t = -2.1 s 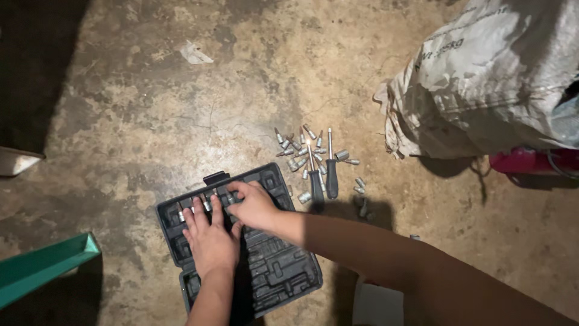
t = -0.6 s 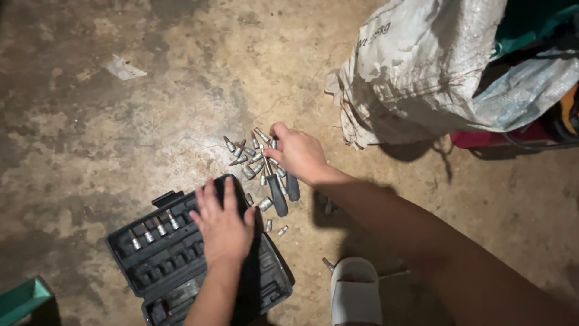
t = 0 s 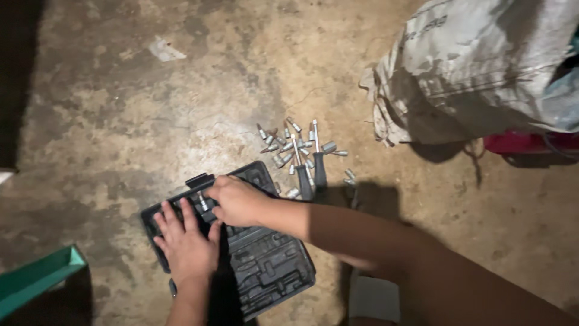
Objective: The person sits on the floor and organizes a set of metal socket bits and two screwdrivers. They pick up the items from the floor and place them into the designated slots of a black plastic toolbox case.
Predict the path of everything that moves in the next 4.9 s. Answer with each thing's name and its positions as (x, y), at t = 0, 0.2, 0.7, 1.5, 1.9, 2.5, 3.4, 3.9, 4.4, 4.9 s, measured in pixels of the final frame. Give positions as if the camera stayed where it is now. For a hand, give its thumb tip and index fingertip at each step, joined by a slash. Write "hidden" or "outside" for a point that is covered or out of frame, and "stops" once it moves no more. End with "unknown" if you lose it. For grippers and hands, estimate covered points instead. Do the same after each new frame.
metal socket bit: (204, 204) (202, 204) (203, 206) hidden hidden hidden (341, 173) stops
metal socket bit: (191, 208) (191, 208) (191, 208) (191, 208) (191, 208) (191, 208) (191, 208) (195, 213) (200, 215) (251, 198)
left hand: (220, 223)/(181, 200) (218, 228)/(184, 202) (206, 222)/(185, 202) (201, 225)/(185, 202) (275, 206)/(255, 172) (277, 218)/(263, 189) (209, 230)/(172, 216) (213, 235)/(172, 218) (218, 232)/(177, 215) (220, 227)/(177, 211)
right hand: (217, 211)/(208, 195) (208, 213)/(204, 192) (200, 217)/(203, 203) (233, 189)/(236, 183) (325, 171)/(334, 167) (329, 168)/(337, 162) (204, 230)/(195, 205) (189, 221)/(193, 206) (198, 217)/(201, 214) (285, 186)/(286, 179)

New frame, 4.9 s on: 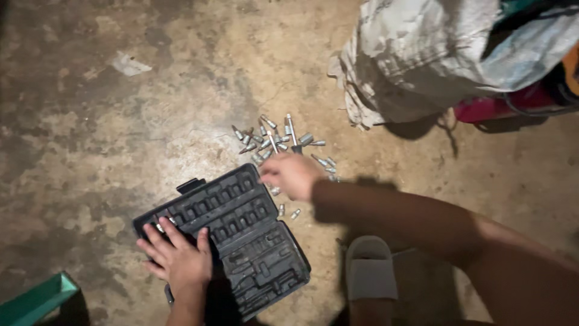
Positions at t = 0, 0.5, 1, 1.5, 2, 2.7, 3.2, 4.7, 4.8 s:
metal socket bit: (230, 196) (272, 176) (308, 159) stops
left hand: (205, 229)/(159, 218) (287, 211)/(265, 180) (205, 234)/(172, 215) (190, 245)/(154, 229) (187, 246)/(155, 230) (194, 246)/(154, 232) (196, 240)/(152, 230) (179, 249)/(134, 241) (180, 252)/(132, 244)
right hand: (262, 180)/(263, 173) (306, 162)/(309, 143) (231, 205)/(223, 195) (169, 245)/(158, 218) (179, 237)/(169, 212) (164, 235)/(162, 222) (193, 237)/(194, 229) (183, 228)/(173, 215) (162, 241)/(153, 221)

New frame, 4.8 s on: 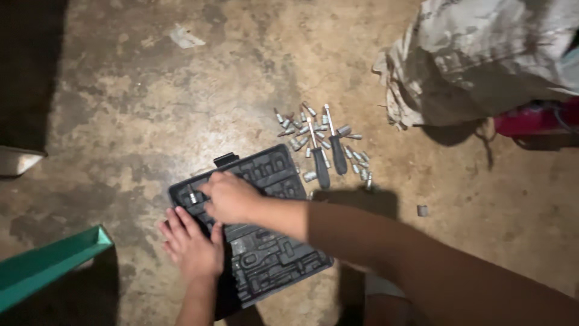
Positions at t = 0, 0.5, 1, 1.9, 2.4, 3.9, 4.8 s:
black plastic toolbox case: (251, 228) (251, 228) (251, 228) (251, 228) (248, 214) (275, 209) (204, 162)
left hand: (218, 224)/(176, 209) (226, 226)/(181, 211) (220, 229)/(180, 213) (261, 197)/(237, 174) (192, 228)/(179, 237) (180, 255)/(180, 249) (119, 187)/(141, 181)
right hand: (208, 209)/(201, 189) (192, 208)/(191, 189) (185, 206)/(187, 202) (337, 157)/(343, 145) (298, 201)/(294, 176) (296, 107)/(271, 96) (285, 128)/(282, 114)

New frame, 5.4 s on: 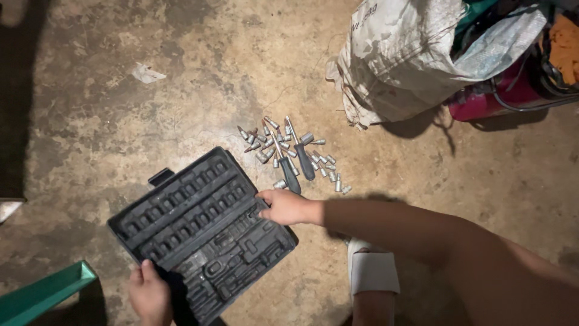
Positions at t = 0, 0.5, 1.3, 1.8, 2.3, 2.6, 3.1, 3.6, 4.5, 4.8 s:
black plastic toolbox case: (203, 235) (209, 236) (208, 239) (202, 253) (212, 257) (211, 252) stops
metal socket bit: (318, 142) (317, 141) (316, 138) (245, 168) (243, 180) (238, 186) (227, 193) (224, 193) (228, 191) (229, 191)
left hand: (146, 260)/(149, 266) (203, 251)/(174, 235) (247, 229)/(218, 205) (240, 241)/(209, 220) (249, 250)/(225, 225) (247, 244)/(221, 222) (234, 219)/(213, 198) (238, 221)/(217, 197) (239, 220)/(222, 193) (240, 220)/(222, 194)
right hand: (260, 216)/(256, 198) (310, 142)/(300, 139) (316, 142)/(318, 136) (251, 175)/(254, 171) (248, 186)/(249, 181) (241, 193)/(244, 188) (229, 195)/(236, 191) (225, 193)/(233, 189) (228, 192)/(235, 181) (230, 191)/(236, 178)

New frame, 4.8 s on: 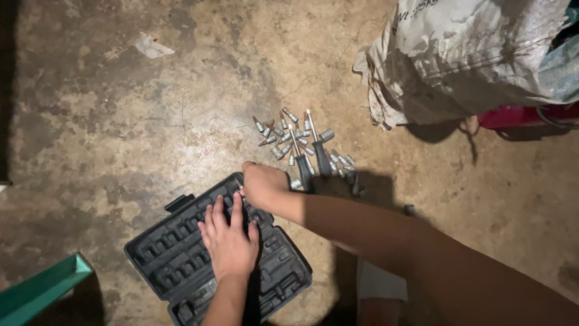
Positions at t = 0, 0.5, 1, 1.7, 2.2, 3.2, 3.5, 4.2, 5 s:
metal socket bit: (342, 159) (342, 159) (342, 159) (342, 159) (343, 154) (256, 211) (239, 195) (232, 201) (231, 197)
left hand: (253, 224)/(236, 195) (257, 223)/(237, 194) (309, 213)/(306, 180) (321, 215)/(319, 175) (324, 208)/(326, 172) (229, 211)/(224, 214) (230, 194)/(224, 196) (234, 204)/(221, 209) (248, 231)/(227, 211)
right hand: (243, 191)/(251, 176) (261, 197)/(258, 182) (350, 177)/(339, 165) (346, 162)/(346, 147) (348, 155)/(348, 150) (261, 227)/(258, 210) (254, 214)/(248, 201) (235, 200)/(236, 187) (251, 226)/(237, 202)

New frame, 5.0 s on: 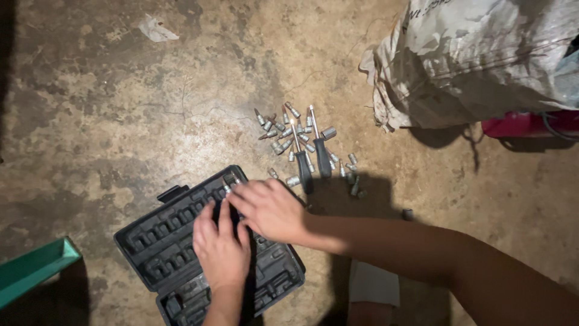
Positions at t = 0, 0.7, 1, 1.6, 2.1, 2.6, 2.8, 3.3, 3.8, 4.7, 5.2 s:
metal socket bit: (342, 170) (342, 170) (342, 170) (342, 170) (342, 170) (342, 170) (342, 170) (342, 170) (342, 170) (345, 165) (247, 176)
left hand: (242, 224)/(222, 202) (245, 232)/(225, 200) (245, 233)/(226, 200) (247, 232)/(228, 202) (248, 225)/(226, 200) (248, 229)/(230, 204) (268, 215)/(255, 189) (294, 205)/(284, 174) (300, 202)/(291, 172) (289, 220)/(284, 192) (237, 228)/(225, 202)
right hand: (246, 220)/(233, 194) (246, 218)/(231, 194) (242, 209)/(229, 189) (247, 214)/(229, 188) (256, 226)/(241, 197) (282, 226)/(264, 197) (308, 200)/(294, 176) (355, 170)/(355, 153) (349, 167)/(351, 158) (340, 166)/(341, 162) (249, 191)/(243, 172)

